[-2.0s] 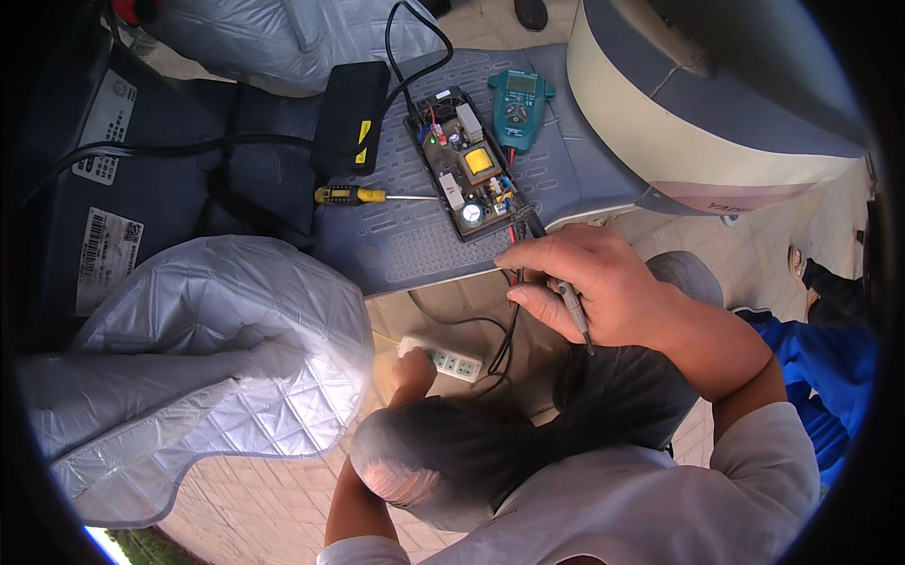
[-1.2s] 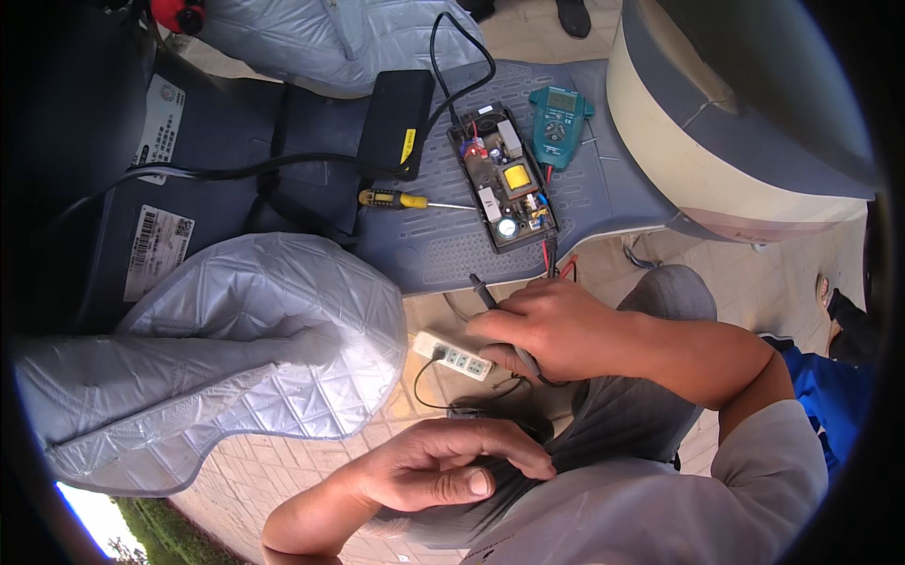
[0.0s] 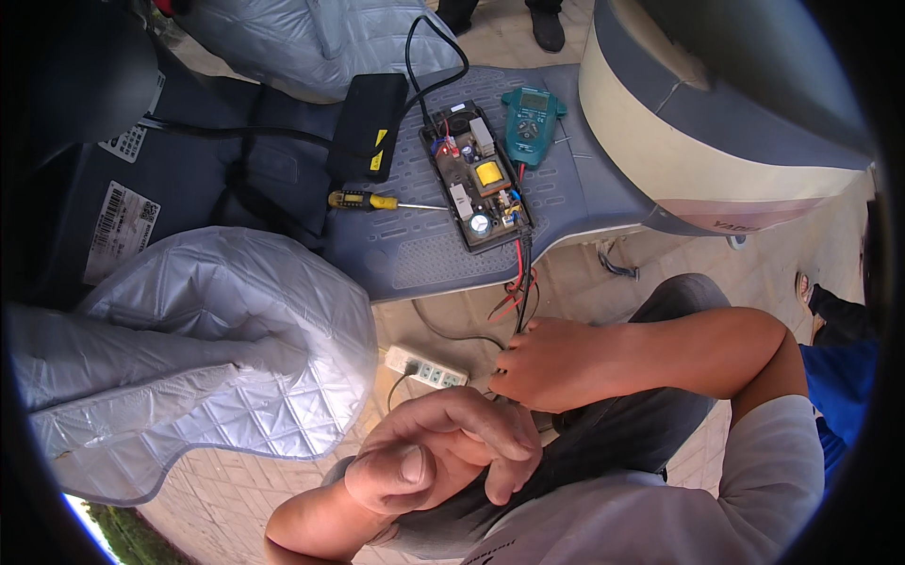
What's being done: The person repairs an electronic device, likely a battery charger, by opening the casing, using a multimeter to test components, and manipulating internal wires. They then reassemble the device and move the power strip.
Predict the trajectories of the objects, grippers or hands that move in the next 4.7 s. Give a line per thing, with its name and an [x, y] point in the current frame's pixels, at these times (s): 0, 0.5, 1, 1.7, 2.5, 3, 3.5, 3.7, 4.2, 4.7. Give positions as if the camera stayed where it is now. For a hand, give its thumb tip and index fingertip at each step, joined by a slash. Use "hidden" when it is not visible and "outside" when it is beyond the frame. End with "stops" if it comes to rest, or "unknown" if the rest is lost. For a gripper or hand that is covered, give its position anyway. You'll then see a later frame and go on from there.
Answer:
black charger body with circuit board: [477, 177] [477, 177] [477, 177] [457, 206] [430, 239] [432, 235] [434, 229] stops
multimeter probes with red and black leads: [515, 322] [527, 351] stops
left hand: [398, 465]/[523, 444] [443, 280]/[431, 257] [453, 253]/[451, 236] [449, 284]/[451, 255] [432, 336]/[418, 281] [435, 336]/[422, 278] [432, 334]/[425, 273] [426, 329]/[423, 268] [420, 324]/[419, 262] [423, 323]/[421, 256]
right hand: [524, 396]/[519, 383] [536, 205]/[539, 200] [522, 206]/[520, 218] [509, 202]/[499, 221] [486, 193]/[462, 213] [492, 195]/[465, 207] [500, 193]/[472, 206] [499, 193]/[471, 202] [500, 196]/[469, 195] [502, 196]/[471, 192]

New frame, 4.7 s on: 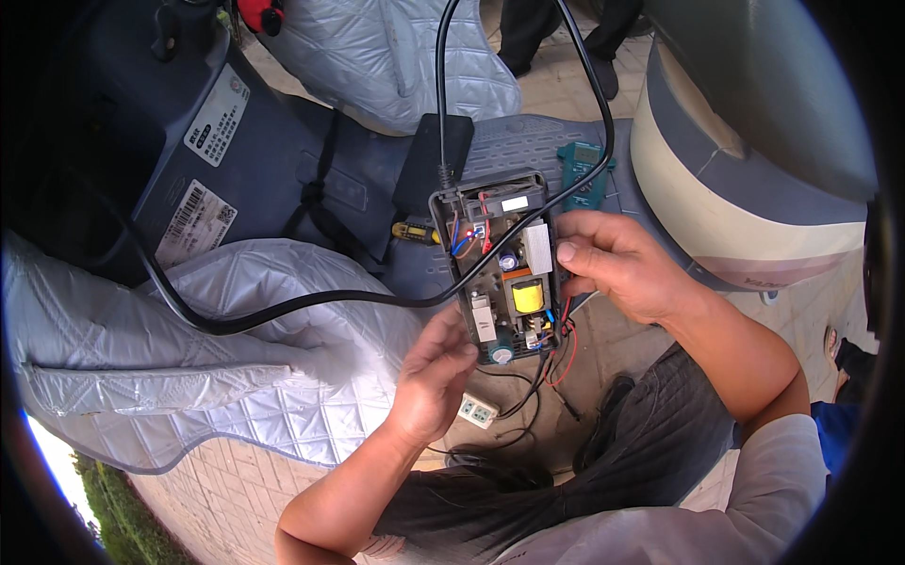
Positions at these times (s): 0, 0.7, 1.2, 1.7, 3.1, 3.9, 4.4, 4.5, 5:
black charger body with circuit board: [496, 268] [502, 269] [503, 270] [497, 270] [518, 227] [517, 235] stops
yellow and black screwdriver: [420, 233] [420, 233] [420, 233] [420, 233] hidden [413, 254] [538, 314] [555, 315] [549, 375]
left hand: [473, 352]/[478, 292] [478, 354]/[482, 292] [478, 356]/[484, 294] [478, 354]/[483, 295] [478, 288]/[483, 256] [403, 270]/[398, 253] [481, 307]/[485, 303] [448, 273]/[443, 266] [440, 180]/[394, 153]
right hand: [558, 246]/[531, 240] [561, 247]/[535, 242] [560, 248]/[534, 241] [559, 250]/[530, 242] [552, 245]/[533, 246] [534, 300]/[526, 270] [503, 343]/[488, 310] [515, 344]/[505, 328] [507, 402]/[505, 373]

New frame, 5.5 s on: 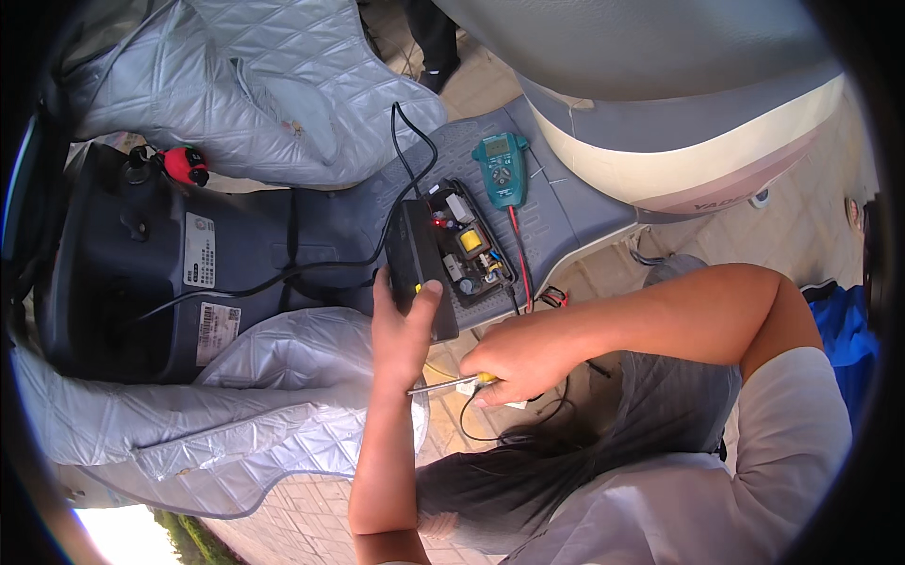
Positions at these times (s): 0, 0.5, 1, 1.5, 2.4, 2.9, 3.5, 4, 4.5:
black charger body with circuit board: [465, 240] [465, 240] [465, 240] [462, 246] [443, 266] [442, 262] [435, 252] [418, 258] [435, 268]
black charger cover with yellow label: [419, 264] [438, 232] [457, 231] [458, 240] [438, 286] [434, 292] [420, 257] [406, 264] hidden
yellow and black screwdriver: [484, 379] [499, 379] [502, 377] [503, 219] [490, 242] [489, 250] [481, 242] [476, 261] [505, 219]
left hand: [426, 281]/[389, 268] [466, 247]/[398, 227] [491, 240]/[411, 219] [446, 235]/[436, 236] [443, 275]/[390, 241] [461, 298]/[390, 252] [429, 283]/[420, 263] [405, 282]/[408, 260] [413, 290]/[432, 272]
right hand: [480, 405]/[493, 380] [492, 415]/[500, 392] [496, 411]/[509, 386] [470, 246]/[493, 244] [450, 281]/[448, 239] [460, 300]/[432, 241] [438, 272]/[447, 257] [435, 296]/[444, 272] [491, 247]/[492, 238]

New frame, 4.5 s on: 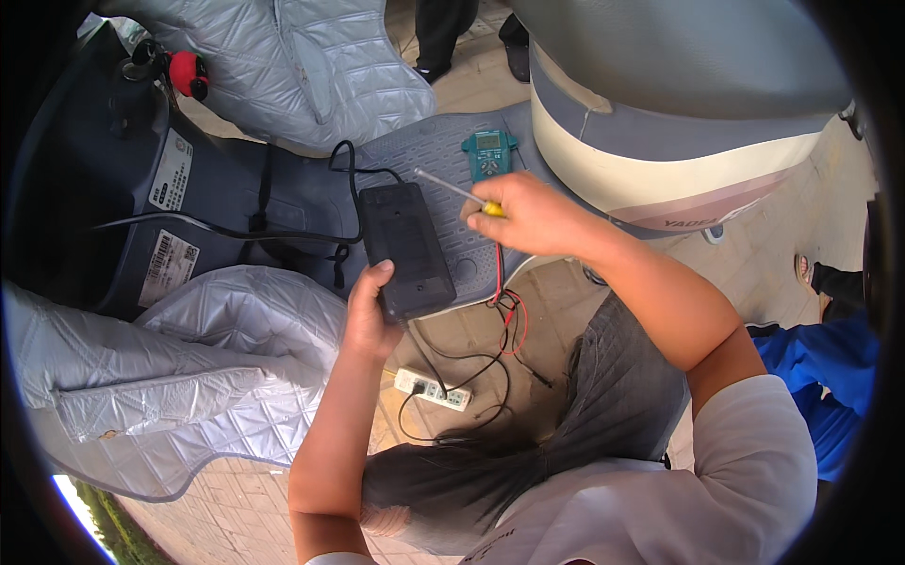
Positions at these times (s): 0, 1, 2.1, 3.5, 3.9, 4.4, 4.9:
black charger body with circuit board: [406, 249] [419, 243] [408, 247] [451, 268] [441, 268] [435, 269] [414, 259]
black charger cover with yellow label: hidden hidden hidden hidden hidden [396, 259] [376, 251]
yellow and black screwdriver: [491, 208] [478, 254] [515, 164] [482, 231] [481, 241] [453, 265] [479, 214]
small silver screw: hidden [435, 270] [430, 275] [474, 323] [467, 320] [468, 317] [448, 307]
small silver screw: hidden hidden hidden hidden [431, 236] [422, 231] [415, 226]
left hand: [385, 263]/[403, 251] [400, 261]/[417, 244] [389, 257]/[410, 248] [439, 276]/[434, 252] [431, 275]/[423, 251] [429, 274]/[414, 254] [416, 266]/[393, 245]
right hand: [477, 230]/[476, 223] [453, 270]/[452, 257] [531, 180]/[527, 171] [442, 238]/[447, 226] [443, 246]/[450, 235] [450, 255]/[431, 229] [471, 224]/[474, 210]

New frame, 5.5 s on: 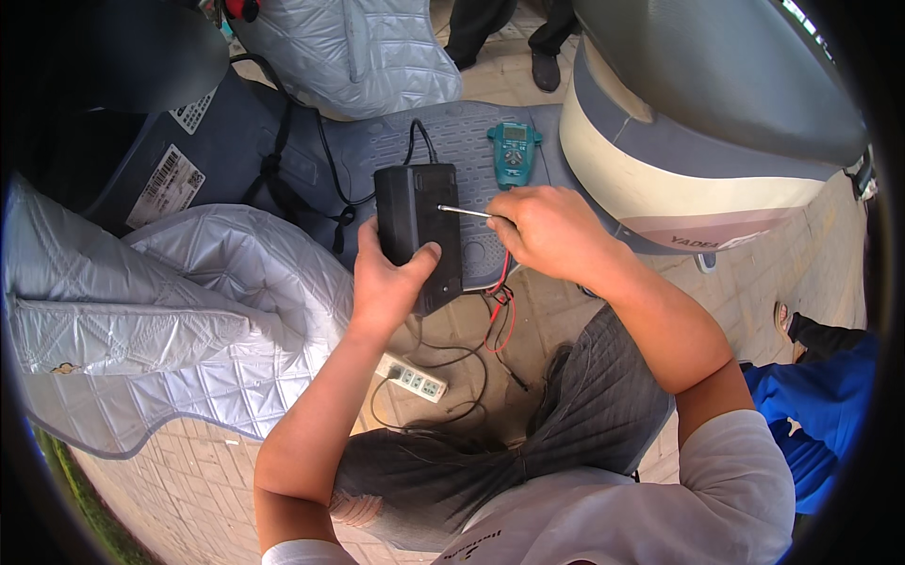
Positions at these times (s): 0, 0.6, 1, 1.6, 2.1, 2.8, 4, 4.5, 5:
black charger body with circuit board: [424, 236] [429, 229] [431, 227] [430, 226] [433, 226] [434, 224] [437, 224] [404, 222] [403, 222]
black charger cover with yellow label: [393, 222] [401, 221] [403, 217] [401, 216] [404, 216] [404, 214] [408, 215] [364, 206] [362, 203]
yellow and black screwdriver: [495, 218] [499, 221] [500, 220] [494, 221] [501, 224] [495, 221] [494, 222] [484, 248] [487, 260]
left hand: [432, 244]/[389, 217] [435, 252]/[383, 213] [437, 252]/[382, 207] [437, 252]/[383, 207] [438, 254]/[383, 207] [440, 253]/[386, 208] [441, 256]/[389, 209] [408, 222]/[375, 213] [410, 219]/[376, 211]
right hand: [498, 223]/[505, 222] [497, 232]/[514, 223] [486, 227]/[507, 217] [483, 232]/[503, 225] [484, 225]/[502, 222] [484, 230]/[500, 219] [475, 226]/[495, 220] [473, 256]/[484, 249] [482, 267]/[481, 260]

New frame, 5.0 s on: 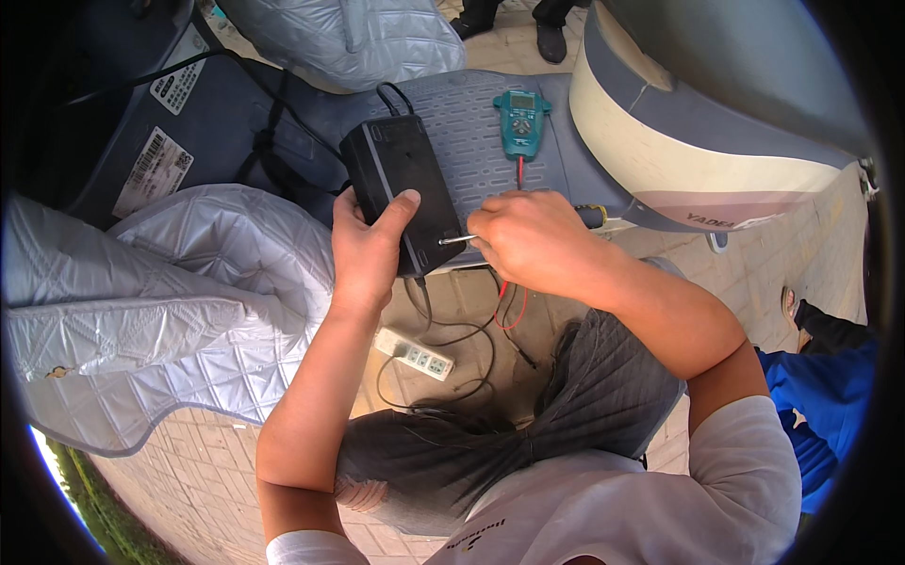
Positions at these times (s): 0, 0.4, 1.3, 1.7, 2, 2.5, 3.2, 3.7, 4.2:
black charger body with circuit board: [406, 195] [408, 189] [405, 178] [386, 180] [390, 179] [376, 180] [381, 177] [386, 178] [389, 180]
black charger cover with yellow label: [362, 177] [368, 174] [369, 168] [337, 166] [340, 164] [324, 170] [327, 168] [332, 166] [336, 170]
yellow and black screwdriver: [495, 234] [502, 236] [495, 237] [515, 133] [474, 159] [502, 171] [479, 200] [483, 191] [476, 191]
small silver screw: [441, 242] [445, 240] [434, 228] [429, 223] [434, 221] [416, 216] [408, 212] [414, 219] [418, 218]
left hand: [413, 192]/[378, 184] [426, 193]/[374, 179] [427, 191]/[365, 170] [387, 180]/[356, 175] [386, 178]/[360, 173] [365, 172]/[363, 171] [365, 169]/[365, 170] [378, 173]/[367, 170] [379, 176]/[369, 173]
right hand: [490, 242]/[489, 234] [489, 242]/[490, 232] [469, 245]/[483, 236] [496, 106]/[479, 106] [462, 184]/[458, 150] [542, 158]/[545, 100] [529, 221]/[519, 192] [519, 204]/[500, 115] [510, 215]/[490, 119]

